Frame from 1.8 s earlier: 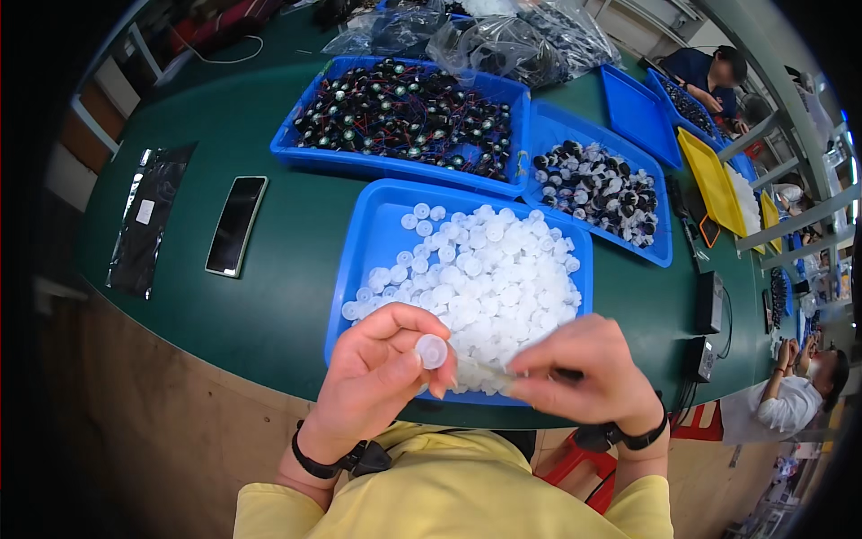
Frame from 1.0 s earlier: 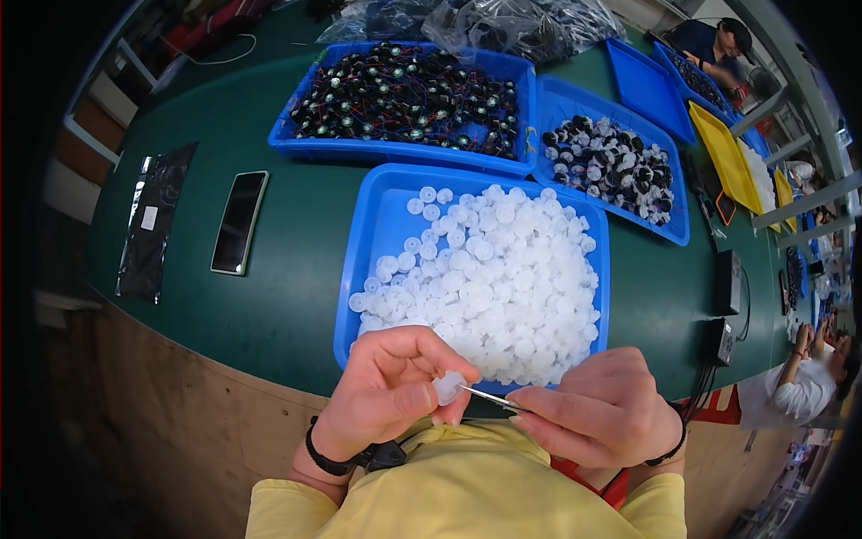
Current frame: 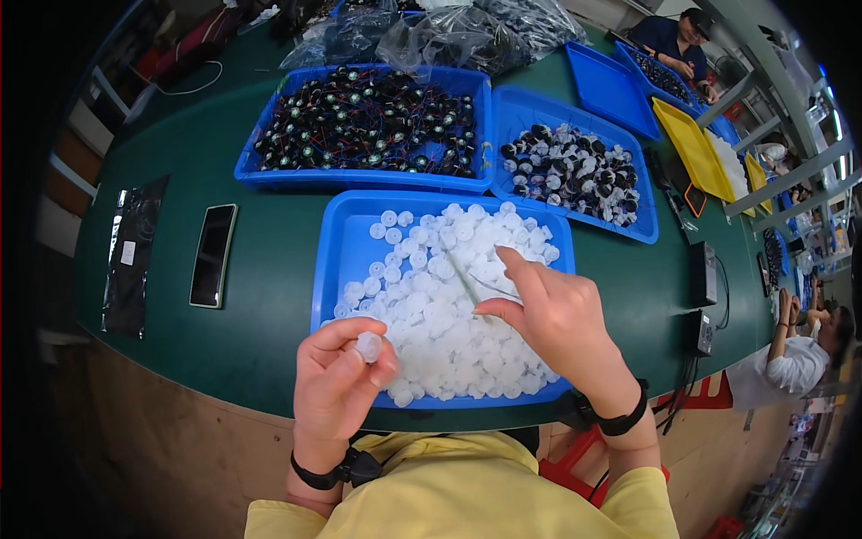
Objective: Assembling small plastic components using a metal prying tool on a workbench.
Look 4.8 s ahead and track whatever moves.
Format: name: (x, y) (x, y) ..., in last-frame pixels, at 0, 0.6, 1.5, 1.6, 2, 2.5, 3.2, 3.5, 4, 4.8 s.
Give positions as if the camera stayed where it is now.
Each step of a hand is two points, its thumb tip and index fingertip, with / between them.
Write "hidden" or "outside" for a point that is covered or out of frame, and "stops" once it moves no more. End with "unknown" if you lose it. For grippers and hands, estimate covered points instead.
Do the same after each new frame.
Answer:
metal tweezers prying tool: (463, 279) (437, 270) stops
translucent white plastic cap: (368, 346) (421, 364) (437, 399) (438, 398) (438, 398) (443, 398) (441, 394) (440, 396) (438, 388) (434, 388)
left hand: (349, 350)/(375, 323) (400, 367)/(433, 340) (409, 402)/(450, 375) (411, 402)/(452, 375) (414, 401)/(453, 375) (430, 408)/(453, 373) (425, 399)/(454, 375) (422, 400)/(454, 375) (429, 393)/(446, 372) (419, 395)/(442, 366)
right hand: (490, 303)/(505, 270) (495, 388)/(498, 377) (490, 419)/(487, 410) (487, 415)/(485, 406) (489, 411)/(489, 405) (489, 410)/(488, 406) (484, 405)/(480, 398) (483, 405)/(477, 393) (481, 405)/(475, 380) (471, 392)/(476, 387)

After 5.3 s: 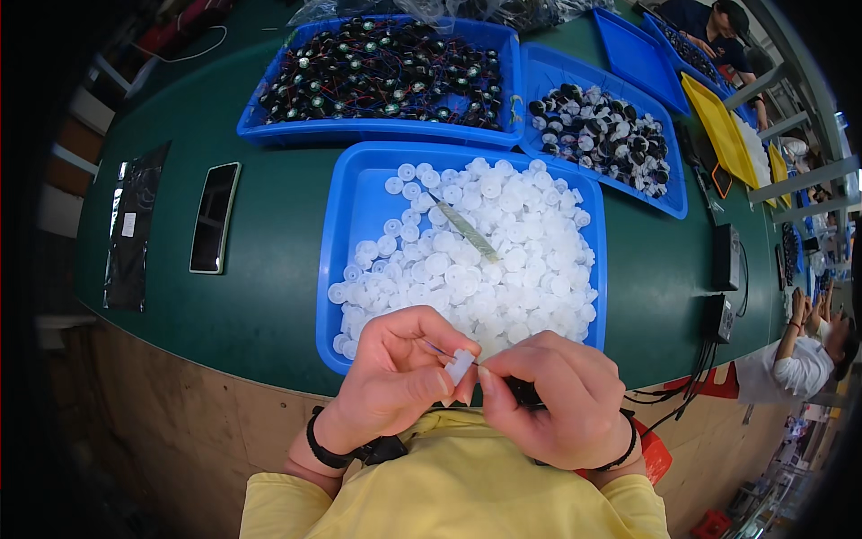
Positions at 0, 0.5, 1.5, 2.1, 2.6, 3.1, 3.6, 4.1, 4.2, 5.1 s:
translucent white plastic cap: (459, 365) (460, 369) (501, 365) (506, 392) (520, 381) (504, 378) (505, 384) (497, 394) (498, 397) (526, 409)
black round component with wires: (524, 391) (510, 397) (475, 346) (487, 390) (504, 376) (489, 374) (491, 375) (482, 386) (484, 392) (519, 396)
left hand: (440, 377)/(467, 347) (443, 379)/(459, 349) (491, 374)/(492, 346) (484, 402)/(496, 368) (505, 394)/(504, 351) (484, 392)/(496, 344) (486, 390)/(499, 349) (478, 398)/(498, 343) (478, 406)/(483, 331) (500, 420)/(460, 365)
right hand: (493, 370)/(502, 359) (490, 372)/(494, 361) (518, 352)/(536, 351) (512, 393)/(514, 371) (525, 376)/(540, 369) (516, 376)/(521, 362) (509, 378)/(524, 366) (492, 417)/(484, 361) (490, 408)/(478, 356) (507, 426)/(512, 378)

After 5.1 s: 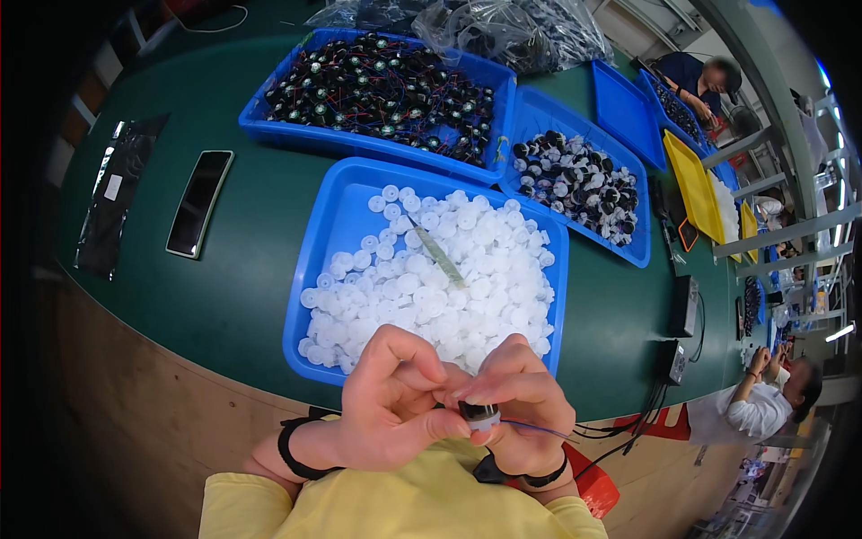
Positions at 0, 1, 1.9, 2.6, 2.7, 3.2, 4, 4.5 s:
translucent white plastic cap: (377, 203) (377, 203) hidden (327, 256) (330, 257) hidden hidden hidden
black round component with wires: hidden hidden hidden (469, 104) (469, 104) (493, 302) (476, 392) hidden
left hand: (459, 429)/(426, 375) (458, 419)/(471, 350) (374, 225)/(374, 209) (316, 249)/(341, 247) (317, 249)/(342, 248) (448, 345)/(449, 346) (458, 368)/(455, 394) (446, 382)/(441, 384)
right hand: (465, 435)/(473, 391) (451, 429)/(456, 387) (601, 188)/(605, 151) (476, 130)/(464, 111) (480, 120)/(472, 101) (479, 313)/(491, 274) (471, 419)/(482, 380) (467, 398)/(478, 382)

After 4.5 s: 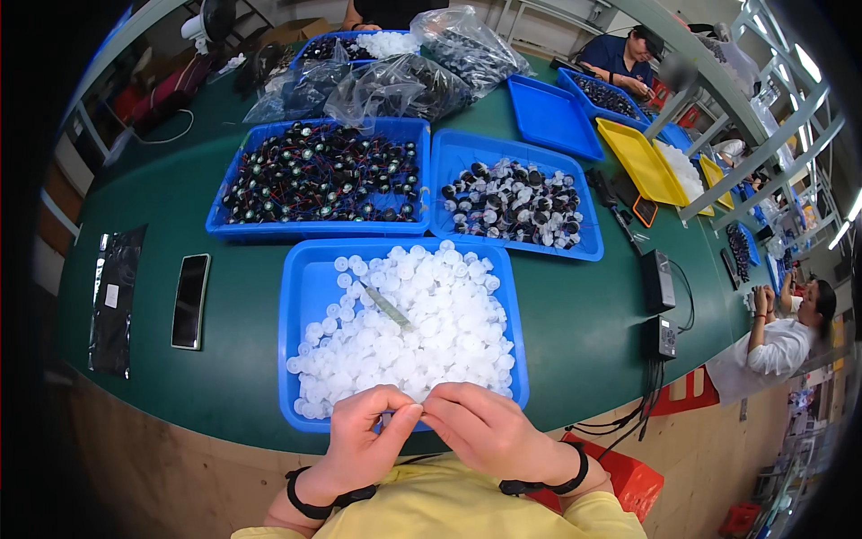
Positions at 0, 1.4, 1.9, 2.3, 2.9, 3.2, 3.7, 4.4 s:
translucent white plastic cap: hidden (380, 382) (369, 402) (367, 400) (369, 398) (370, 400) (372, 399) (298, 364)
left hand: (413, 410)/(410, 413) (378, 390)/(403, 355) (367, 401)/(409, 390) (371, 402)/(412, 394) (374, 393)/(408, 393) (377, 393)/(410, 398) (380, 390)/(412, 396) (288, 355)/(317, 350)
right hand: (432, 420)/(435, 404) (452, 418)/(450, 411) (442, 424)/(439, 414) (439, 419)/(436, 410) (436, 419)/(432, 414) (439, 417)/(432, 418) (439, 418)/(431, 416) (389, 305)/(399, 297)

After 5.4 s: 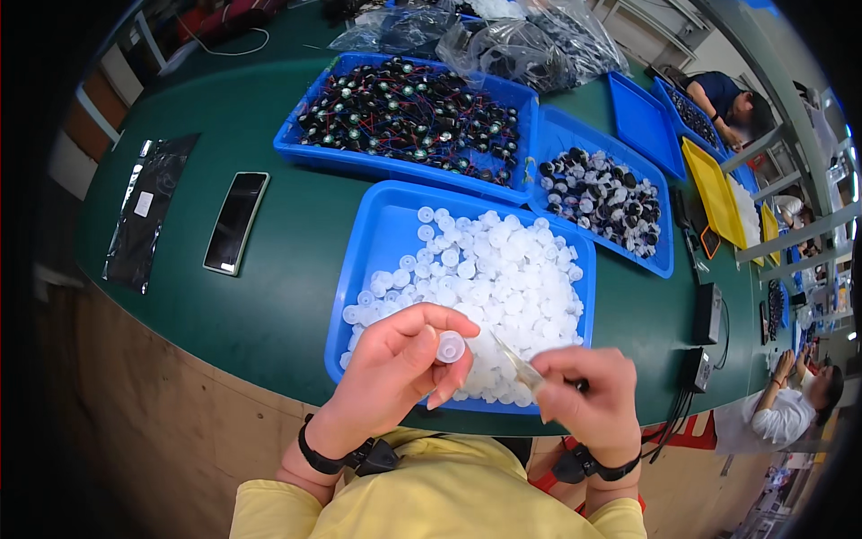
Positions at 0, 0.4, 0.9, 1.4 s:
metal tweezers prying tool: (523, 368) (494, 398) (487, 413) (501, 288)
translucent white plastic cap: (450, 346) (450, 377) (473, 407) (410, 341)
left hand: (431, 324)/(471, 331) (437, 357)/(474, 366) (472, 411)/(481, 401) (393, 334)/(420, 322)
right hand: (536, 380)/(532, 362) (524, 416)/(524, 400) (533, 434)/(517, 408) (519, 328)/(531, 288)

